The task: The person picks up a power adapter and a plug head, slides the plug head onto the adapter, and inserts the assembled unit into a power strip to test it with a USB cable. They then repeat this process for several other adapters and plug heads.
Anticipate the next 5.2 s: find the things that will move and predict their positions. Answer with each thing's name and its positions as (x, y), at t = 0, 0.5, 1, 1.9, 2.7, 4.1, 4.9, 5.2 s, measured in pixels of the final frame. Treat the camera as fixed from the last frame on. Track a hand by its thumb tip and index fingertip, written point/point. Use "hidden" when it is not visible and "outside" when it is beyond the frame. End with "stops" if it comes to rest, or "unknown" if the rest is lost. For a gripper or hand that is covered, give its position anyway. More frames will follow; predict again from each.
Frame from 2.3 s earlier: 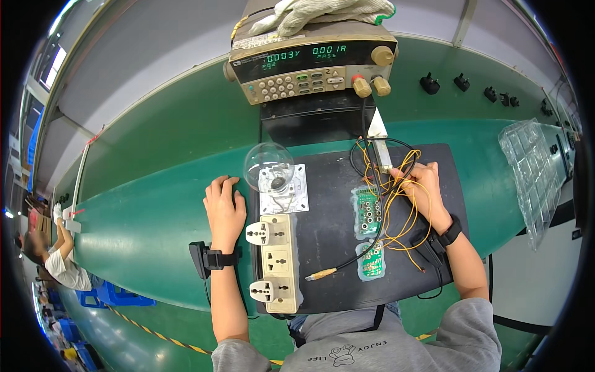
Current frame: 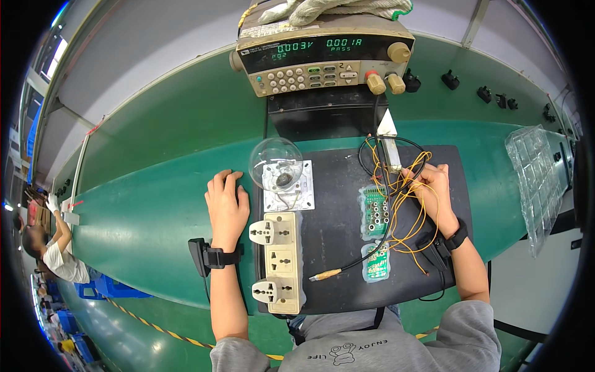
black power adapter: (450, 81) (450, 81) (450, 81) (450, 81) (450, 81) (411, 80) (445, 196) (445, 196)
right hand: (406, 174)/(420, 187) (407, 173)/(423, 188) (406, 172)/(423, 187) (406, 171)/(410, 175) (419, 165)/(423, 171) (406, 93)/(408, 74) (437, 169)/(429, 138) (434, 116)/(445, 87)

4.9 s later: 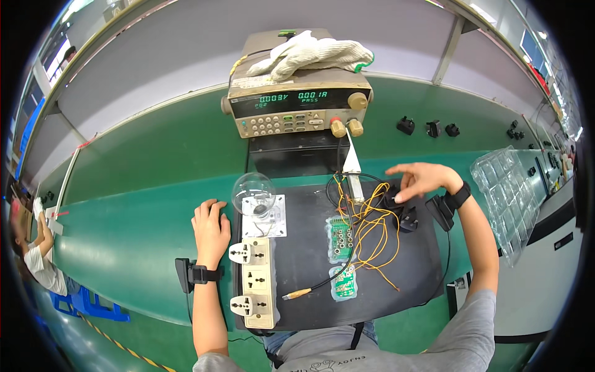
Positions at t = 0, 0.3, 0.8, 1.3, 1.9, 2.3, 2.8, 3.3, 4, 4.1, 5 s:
black power adapter: (452, 130) (452, 130) (452, 130) (452, 130) (452, 130) (428, 124) (424, 128) (375, 214) (274, 255) (266, 248) (252, 253)
black power adapter: (432, 128) (432, 128) (427, 134) (421, 140) (420, 201) stops
black power adapter: (405, 126) (405, 126) (411, 117) (409, 138) (402, 187) stops
left hand: (222, 217)/(223, 206) (221, 218)/(221, 206) (218, 223)/(219, 210) (220, 221)/(219, 209) (220, 220)/(219, 208) (220, 223)/(219, 210) (224, 218)/(223, 207) (227, 216)/(225, 204) (231, 214)/(228, 203) (230, 213)/(228, 202) (238, 222)/(236, 208)
right hand: (400, 199)/(394, 172) (401, 153)/(412, 125) (411, 127)/(422, 118) (414, 150)/(420, 136) (420, 154)/(435, 137) (426, 135)/(433, 119) (426, 139)/(428, 130) (402, 211)/(394, 164) (310, 263)/(297, 213) (300, 255)/(287, 212) (269, 265)/(239, 233)

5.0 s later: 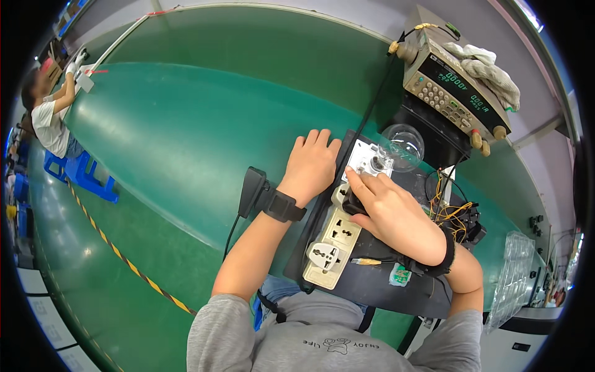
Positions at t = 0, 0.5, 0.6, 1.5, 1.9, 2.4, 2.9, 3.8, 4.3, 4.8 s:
black power adapter: (476, 233) (476, 233) (476, 233) (476, 233) (476, 233) (476, 233) (469, 223) (494, 222) (444, 250) (397, 238)
black USB cable with yellow plug: (367, 261) (364, 263) (366, 273) (384, 211) stops
left hand: (329, 158)/(333, 144) (334, 149)/(338, 140) (341, 147)/(347, 140) (361, 226)/(378, 194) (360, 226)/(378, 194) (360, 226)/(378, 194) (351, 141)/(353, 145) (341, 140)/(338, 141) (344, 139)/(341, 138) (352, 142)/(348, 140)
right hand: (360, 221)/(353, 174) (374, 288)/(372, 266) (369, 280)/(374, 266) (390, 219)/(393, 210) (388, 217)/(391, 209) (387, 228)/(395, 212) (462, 228)/(472, 205) (497, 227)/(492, 212) (419, 274)/(447, 232) (398, 258)/(395, 221)

